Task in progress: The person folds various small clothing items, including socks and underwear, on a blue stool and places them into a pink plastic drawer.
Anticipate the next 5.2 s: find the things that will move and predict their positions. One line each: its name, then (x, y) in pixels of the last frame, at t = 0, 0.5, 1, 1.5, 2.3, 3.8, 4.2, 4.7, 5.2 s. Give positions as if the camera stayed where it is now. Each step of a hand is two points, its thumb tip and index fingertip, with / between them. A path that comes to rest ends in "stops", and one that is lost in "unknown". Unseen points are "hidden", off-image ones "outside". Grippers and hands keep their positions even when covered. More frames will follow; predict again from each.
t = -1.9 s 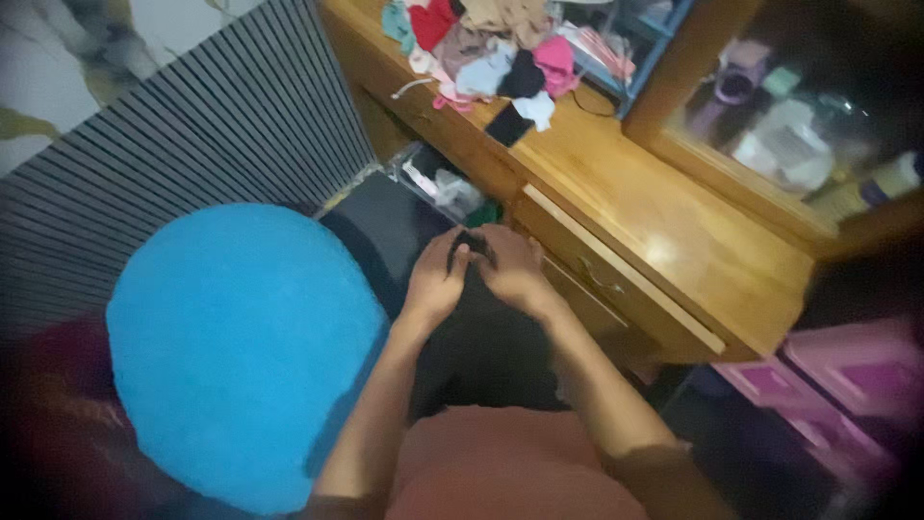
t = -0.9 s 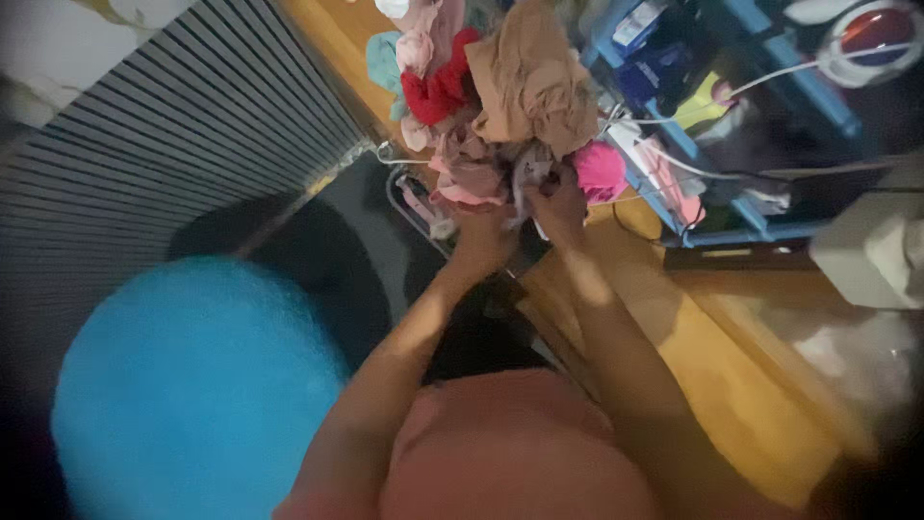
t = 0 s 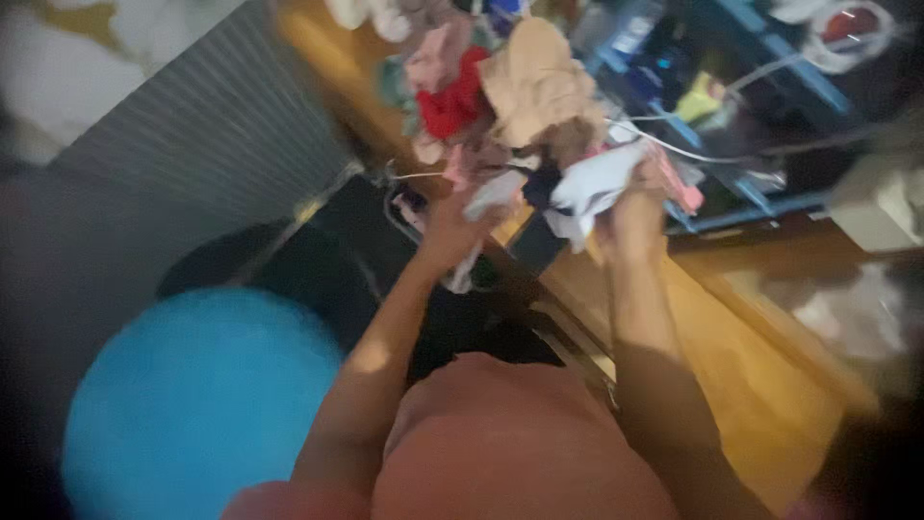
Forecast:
white ankle sock with orange cuff: (595, 185) (333, 253) (164, 464) (199, 495) outside outside outside outside outside
white ankle sock with orange cuff: (489, 202) (285, 324) outside outside outside outside stops
left hand: (506, 210)/(491, 181) (338, 290)/(282, 264) (178, 501)/(141, 488) outside outside outside outside outside outside
right hand: (618, 155)/(611, 146) (313, 237)/(327, 235) (116, 449)/(136, 452) (161, 467)/(143, 452) (149, 501)/(144, 491) (202, 512)/outside outside outside outside

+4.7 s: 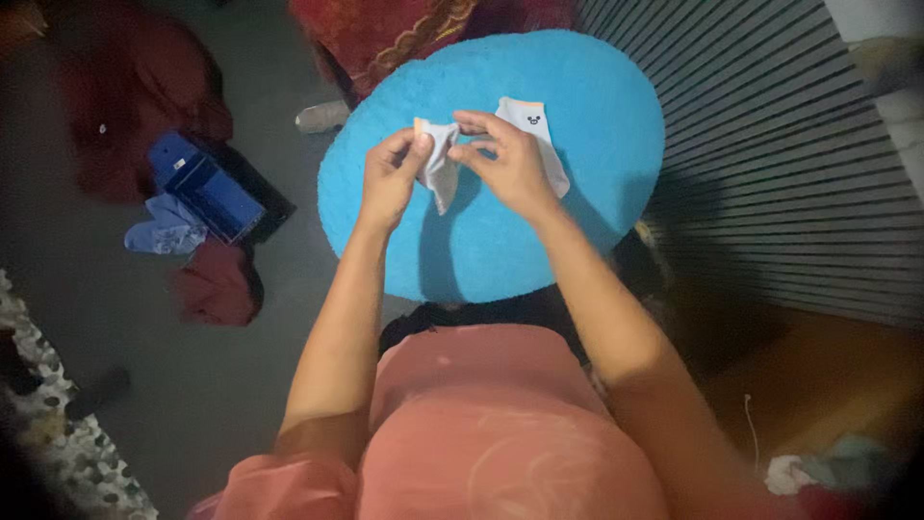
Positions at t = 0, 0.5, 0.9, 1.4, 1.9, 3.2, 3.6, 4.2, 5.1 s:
white ankle sock with orange cuff: (439, 162) (470, 154) (481, 137) (461, 164) (467, 189) (478, 203) (522, 167) (541, 155) (513, 117)
white ankle sock with orange cuff: (536, 143) (536, 143) (536, 143) (536, 143) (536, 143) (536, 143) (536, 143) (552, 109) (525, 76)
left hand: (427, 136)/(439, 137) (465, 177)/(452, 161) (473, 130)/(456, 93) (426, 105)/(426, 98) (445, 174)/(431, 175) (476, 177)/(474, 181) (501, 148)/(496, 167) (513, 123)/(506, 126) (493, 121)/(479, 117)
right hand: (458, 152)/(461, 126) (490, 128)/(483, 128) (501, 175)/(492, 148) (480, 213)/(481, 170) (505, 192)/(513, 184) (512, 214)/(529, 179) (524, 187)/(526, 178) (548, 121)/(546, 120) (506, 150)/(504, 138)

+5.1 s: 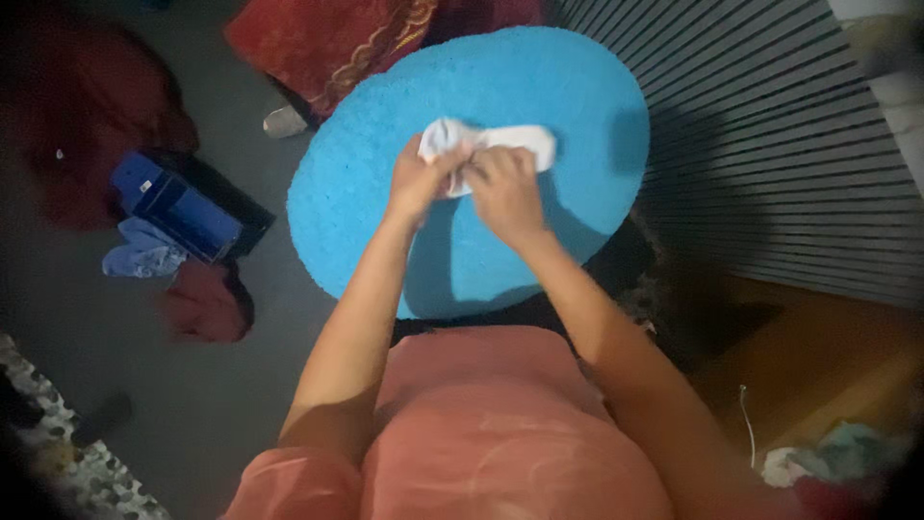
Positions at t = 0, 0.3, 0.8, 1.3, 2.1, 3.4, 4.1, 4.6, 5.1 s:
white ankle sock with orange cuff: (484, 147) (466, 175) (450, 175) (473, 168) (462, 180) (476, 178) (501, 158) (632, 263) (661, 406)
white ankle sock with orange cuff: (484, 147) (464, 178) (446, 182) (469, 176) (460, 183) (474, 181) (500, 161) (640, 271) (675, 427)
left hand: (463, 150)/(449, 142) (434, 195)/(416, 180) (432, 188)/(422, 185) (430, 201)/(441, 169) (450, 192)/(433, 182) (459, 193)/(454, 193) (478, 185)/(485, 188) (623, 310)/(629, 304) (697, 475)/(689, 470)
right hand: (480, 178)/(476, 168) (497, 180)/(529, 165) (481, 185)/(482, 169) (518, 181)/(513, 167) (475, 182)/(477, 173) (487, 188)/(481, 175) (489, 178)/(501, 165) (627, 276)/(644, 271) (700, 498)/(755, 507)

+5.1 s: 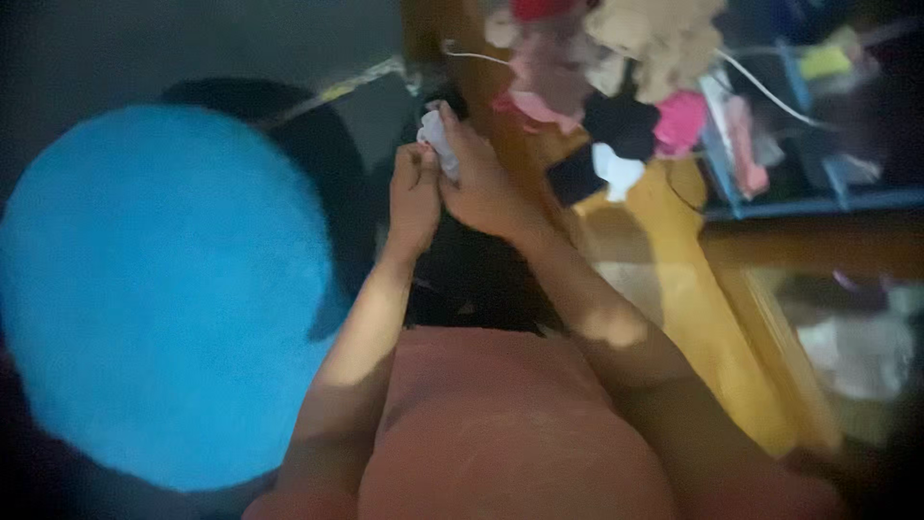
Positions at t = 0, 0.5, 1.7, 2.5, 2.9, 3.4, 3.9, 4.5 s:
white ankle sock with orange cuff: (437, 140) (620, 142) (664, 273) outside (619, 507) (619, 507) hidden hidden
white ankle sock with orange cuff: (437, 140) (620, 142) (664, 273) outside (619, 507) (619, 507) hidden hidden
left hand: (432, 151)/(439, 153) (654, 157)/(636, 150) (703, 255)/(691, 256) outside/(607, 507) (612, 500)/(614, 479) (673, 374)/(713, 374) (585, 196)/(597, 179) (578, 142)/(590, 129)
right hand: (441, 159)/(449, 104) (666, 165)/(689, 133) (710, 266)/(774, 287) outside (610, 503)/(615, 512) (701, 380)/(722, 371) (611, 188)/(649, 175) (620, 150)/(654, 132)

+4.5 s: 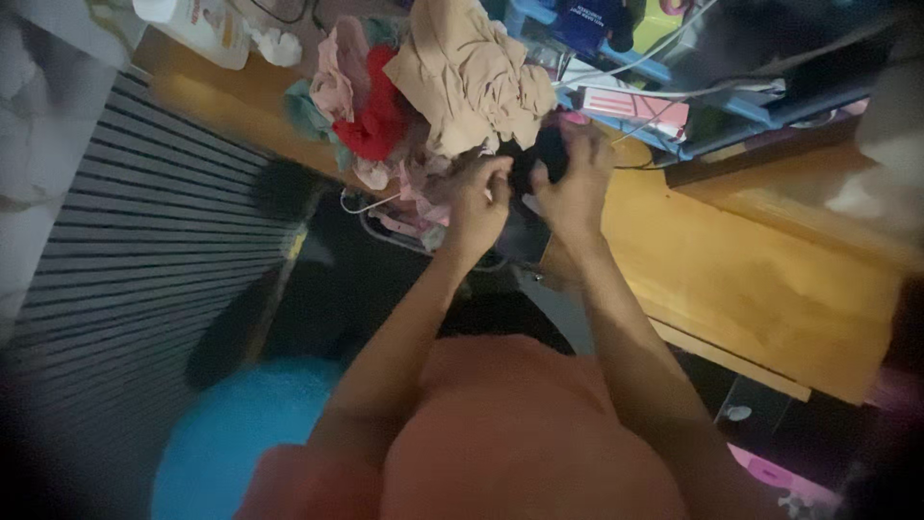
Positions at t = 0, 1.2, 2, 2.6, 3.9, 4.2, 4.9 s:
beige underwear: (469, 79) (345, 211) outside outside outside outside outside
left hand: (504, 177)/(507, 158) (277, 245)/(310, 219) outside outside outside outside outside
right hand: (543, 163)/(562, 131) (436, 231)/(438, 216) outside outside outside outside outside

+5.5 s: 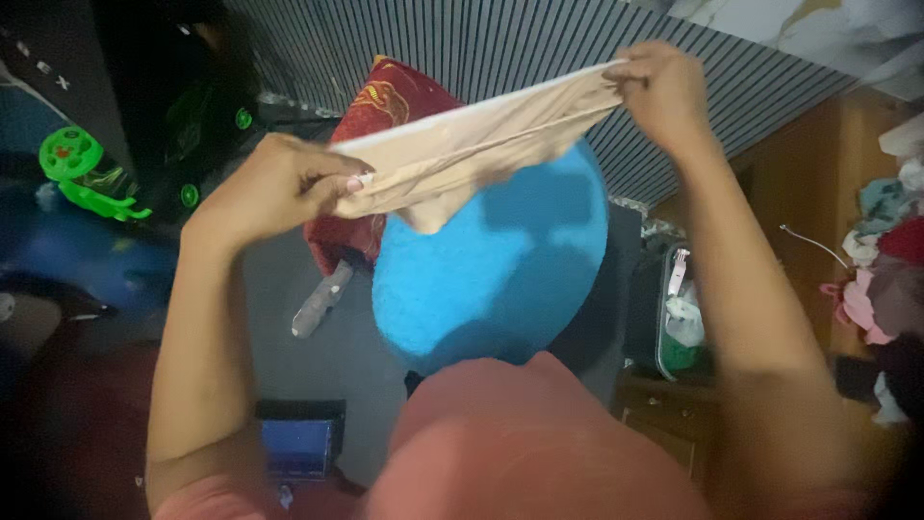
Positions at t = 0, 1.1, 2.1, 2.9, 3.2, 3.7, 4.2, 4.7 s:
beige underwear: (469, 156) (539, 187) (515, 196) (525, 200) (526, 197) (522, 210) (522, 208) (513, 199)
left hand: (348, 191)/(362, 173) (453, 249)/(455, 242) (454, 186)/(463, 192) (464, 191)/(464, 194) (473, 192)/(466, 188) (507, 226)/(517, 201) (509, 202)/(503, 197) (520, 211)/(513, 201)

